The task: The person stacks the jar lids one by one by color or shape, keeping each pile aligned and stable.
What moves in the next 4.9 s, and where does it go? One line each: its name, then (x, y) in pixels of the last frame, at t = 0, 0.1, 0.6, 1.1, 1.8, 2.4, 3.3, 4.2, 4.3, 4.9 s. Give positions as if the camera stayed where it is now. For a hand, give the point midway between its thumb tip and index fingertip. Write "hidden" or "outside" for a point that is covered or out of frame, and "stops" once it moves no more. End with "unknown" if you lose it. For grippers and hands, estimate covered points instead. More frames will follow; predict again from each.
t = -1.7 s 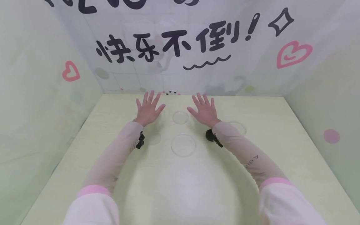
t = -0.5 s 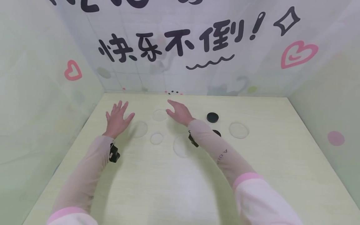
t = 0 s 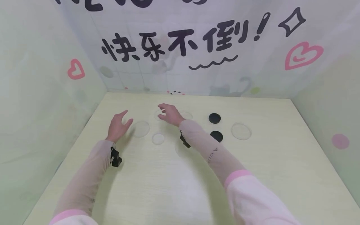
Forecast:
large clear round lid: (141, 129) (141, 129) (141, 129) (140, 128) (141, 128) (140, 129) (140, 125) (159, 118) (161, 118) (178, 123)
left hand: (128, 115) (129, 116) (129, 124) (130, 126) (130, 128) (130, 127) (130, 123) (149, 117) (151, 118) (168, 122)
right hand: (158, 111) (157, 112) (151, 119) (150, 125) (149, 126) (148, 125) (149, 120) (168, 113) (170, 114) (187, 119)

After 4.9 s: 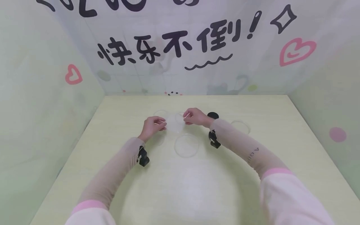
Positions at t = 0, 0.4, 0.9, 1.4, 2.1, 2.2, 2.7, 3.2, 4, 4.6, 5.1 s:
large clear round lid: (175, 123) (181, 131) (186, 136) (186, 140) (187, 142) stops
left hand: (166, 123) (172, 129) (177, 135) (178, 138) (180, 139) (180, 139) (180, 140) (180, 140) (180, 139) (178, 135) (180, 130)
right hand: (184, 119) (190, 126) (195, 132) (196, 135) (196, 137) (196, 138) (196, 139) (196, 139) (196, 139) (196, 136) (201, 132)

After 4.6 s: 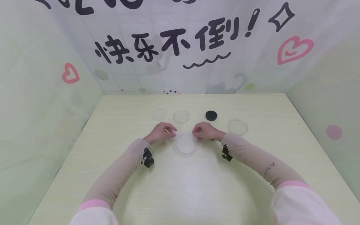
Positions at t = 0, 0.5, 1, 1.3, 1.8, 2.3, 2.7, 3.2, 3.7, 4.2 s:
left hand: (176, 134) (179, 129) (193, 124) (202, 123) (215, 121) (227, 123) (229, 121) (235, 123) (236, 124) (233, 124)
right hand: (195, 135) (199, 130) (207, 125) (214, 122) (226, 117) (238, 116) (241, 115) (246, 116) (246, 120) (247, 122)

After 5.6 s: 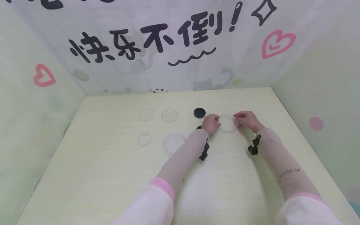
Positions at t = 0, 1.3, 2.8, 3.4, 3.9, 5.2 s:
medium clear round lid: (227, 122) (213, 115) (181, 124) (176, 133) (174, 138) (174, 142)
left hand: (221, 121) (206, 112) (173, 122) (168, 129) (166, 133) (167, 137)
right hand: (236, 118) (224, 110) (190, 119) (185, 126) (183, 131) (182, 136)

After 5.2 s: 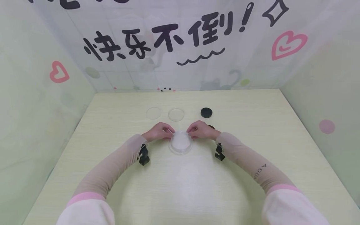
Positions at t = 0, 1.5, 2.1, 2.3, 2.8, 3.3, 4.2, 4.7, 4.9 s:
left hand: (174, 135) (174, 136) (173, 135) (173, 134) (172, 133) (171, 126) (169, 113) stops
right hand: (189, 135) (188, 135) (188, 134) (188, 133) (186, 131) (182, 126) (185, 114) stops

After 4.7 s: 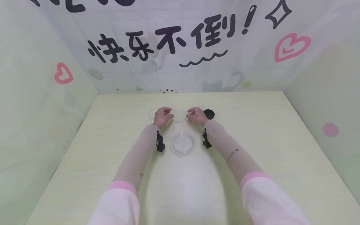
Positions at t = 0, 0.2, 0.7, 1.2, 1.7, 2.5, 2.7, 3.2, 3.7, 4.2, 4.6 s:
smaller clear round lid: (179, 116) (179, 116) (179, 116) (179, 116) (180, 118) (181, 118) (181, 117) (180, 117) (180, 119) (179, 122) (179, 125)
left hand: (172, 112) (173, 113) (174, 116) (174, 116) (174, 117) (175, 117) (174, 115) (173, 114) (173, 115) (172, 119) (172, 121)

